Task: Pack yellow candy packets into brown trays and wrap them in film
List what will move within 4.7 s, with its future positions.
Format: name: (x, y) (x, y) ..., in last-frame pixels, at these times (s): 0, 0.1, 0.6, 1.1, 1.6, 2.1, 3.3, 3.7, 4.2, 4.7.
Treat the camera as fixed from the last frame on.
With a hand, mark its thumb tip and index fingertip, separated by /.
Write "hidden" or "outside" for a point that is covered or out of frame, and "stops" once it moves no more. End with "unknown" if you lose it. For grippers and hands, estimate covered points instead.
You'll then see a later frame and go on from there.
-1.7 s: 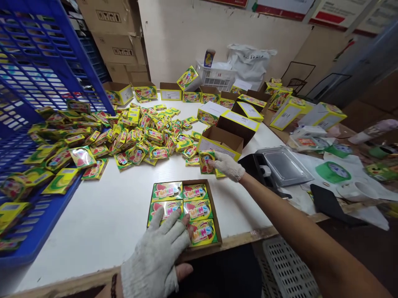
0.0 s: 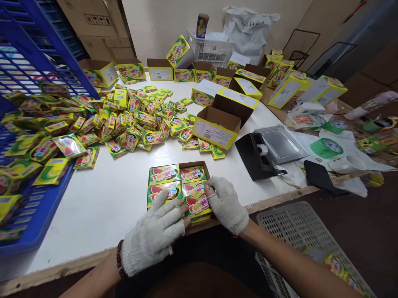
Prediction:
yellow candy packet: (218, 152) (218, 152) (218, 152) (226, 157) (203, 171) (201, 180) (199, 184) stops
yellow candy packet: (205, 146) (205, 146) (205, 146) (205, 146) (205, 146) (202, 146) (192, 167) (194, 168) (190, 171) (188, 170)
left hand: (174, 229)/(191, 222) (176, 231)/(191, 222) (182, 254)/(193, 221) (212, 241)/(213, 220) (201, 164)/(197, 149) (199, 174)/(201, 170) (187, 159)/(187, 164) (189, 163)/(188, 163) (187, 168)/(185, 171) (179, 166)/(181, 170)
right hand: (207, 188)/(206, 192) (205, 194)/(203, 196) (210, 172)/(209, 167) (222, 161)/(223, 155) (214, 168)/(213, 166) (200, 148)/(207, 145) (204, 163)/(202, 156) (203, 164)/(199, 158) (195, 176)/(192, 165) (193, 176)/(189, 169)

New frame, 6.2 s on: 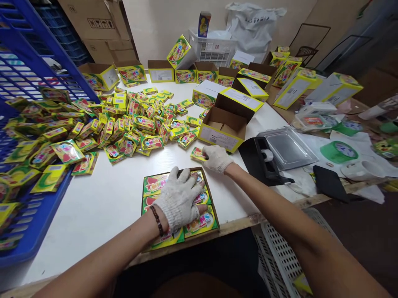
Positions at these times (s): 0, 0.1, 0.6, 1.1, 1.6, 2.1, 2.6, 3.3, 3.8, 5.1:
yellow candy packet: (199, 155) (208, 155) (195, 221) (197, 225) stops
yellow candy packet: hidden hidden hidden (162, 147) (196, 178) (189, 201) stops
yellow candy packet: hidden hidden hidden hidden (145, 166) (136, 155) (184, 170) (186, 180) stops
left hand: (206, 206)/(203, 188) (204, 200)/(200, 191) (149, 146)/(144, 140) (163, 156)/(158, 141) (149, 162)/(150, 153) (134, 154)/(143, 154) (181, 161)/(172, 175) (168, 182)/(169, 174) (176, 193)/(171, 182) (188, 216)/(183, 195)
right hand: (203, 161)/(203, 154) (211, 166)/(209, 157) (207, 232)/(192, 219) (210, 197)/(204, 187) (203, 171)/(192, 166) (187, 196)/(179, 189) (188, 159)/(189, 143) (180, 196)/(175, 176) (172, 195)/(168, 172) (281, 162)/(287, 164)

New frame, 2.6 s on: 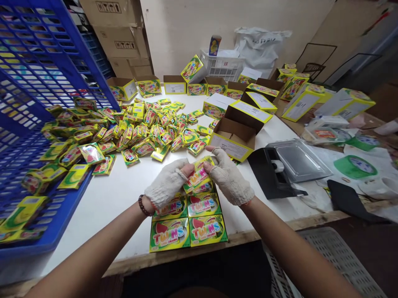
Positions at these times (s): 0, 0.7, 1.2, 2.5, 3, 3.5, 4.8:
yellow candy packet: (199, 174) (198, 185) (198, 186) (198, 186) (198, 186) (198, 186) hidden
clear plastic lid: (300, 160) (300, 160) (300, 160) (300, 154) (303, 156) hidden (188, 212)
left hand: (197, 165)/(188, 178) (181, 185)/(182, 178) (189, 196)/(183, 185) (199, 221)/(194, 200) (200, 219)/(200, 192) (175, 163)/(124, 69) (218, 209)/(219, 187)
right hand: (204, 163)/(203, 149) (193, 200)/(188, 180) (185, 198)/(182, 176) (292, 173)/(299, 176) (299, 170)/(297, 172) (278, 166)/(290, 176) (224, 234)/(217, 212)

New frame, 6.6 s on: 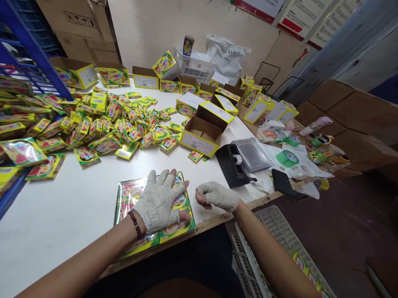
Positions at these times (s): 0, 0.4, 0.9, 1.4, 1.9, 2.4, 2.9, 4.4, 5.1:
brown tray filled with candy packets: (154, 211) (154, 211) (156, 208) (166, 176) (167, 177) (166, 179) (167, 177) (174, 174) (174, 173)
clear plastic lid: (153, 209) (153, 209) (155, 207) (165, 174) (166, 175) (166, 177) (167, 175) (173, 173) (173, 171)
left hand: (191, 213)/(188, 182) (184, 198)/(188, 181) (149, 248)/(168, 234) (173, 205)/(181, 198) (169, 208)/(175, 208) (166, 211)/(173, 203) (179, 202)/(177, 204) (169, 208)/(172, 211) (166, 209)/(172, 210)
right hand: (197, 199)/(205, 203) (186, 197)/(192, 201) (229, 185)/(230, 190) unknown

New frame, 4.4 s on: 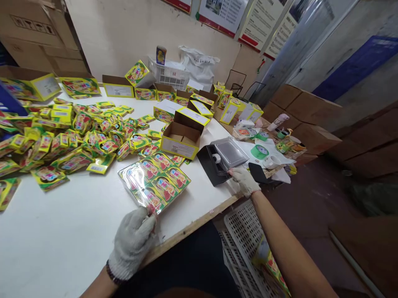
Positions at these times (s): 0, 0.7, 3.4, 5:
left hand: (152, 218)/(156, 220) (149, 220)/(155, 219) (153, 201)/(156, 194) (167, 157)/(164, 147)

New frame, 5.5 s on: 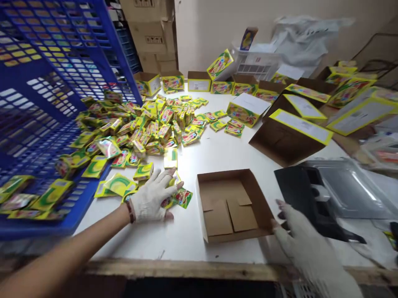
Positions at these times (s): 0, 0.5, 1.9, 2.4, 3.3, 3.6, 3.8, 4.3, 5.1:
empty brown tray with yellow sides: (234, 204) (233, 207) (233, 207) (233, 207) (233, 207) (233, 207) (233, 207) (233, 207) (220, 215)
stack of yellow candy packets: (174, 195) (165, 223) (162, 237) (152, 237) (156, 231) (153, 228) (149, 237) (153, 249) (201, 238)
yellow candy packet: (121, 184) (121, 184) (121, 184) (112, 190) (145, 195) hidden hidden hidden hidden
left hand: (172, 214)/(181, 185) (155, 228)/(162, 224) (148, 243)/(152, 223) (104, 199)/(108, 190) (138, 206)/(149, 192) (143, 204)/(161, 196) (122, 215)/(137, 196) (118, 213)/(147, 198) (192, 256)/(180, 203)
right hand: (276, 220)/(270, 203) (175, 245)/(165, 220) (159, 232)/(158, 224) (146, 251)/(153, 227) (145, 251)/(160, 205) (141, 240)/(161, 200) (154, 252)/(144, 216) (159, 270)/(155, 232) (210, 233)/(210, 223)

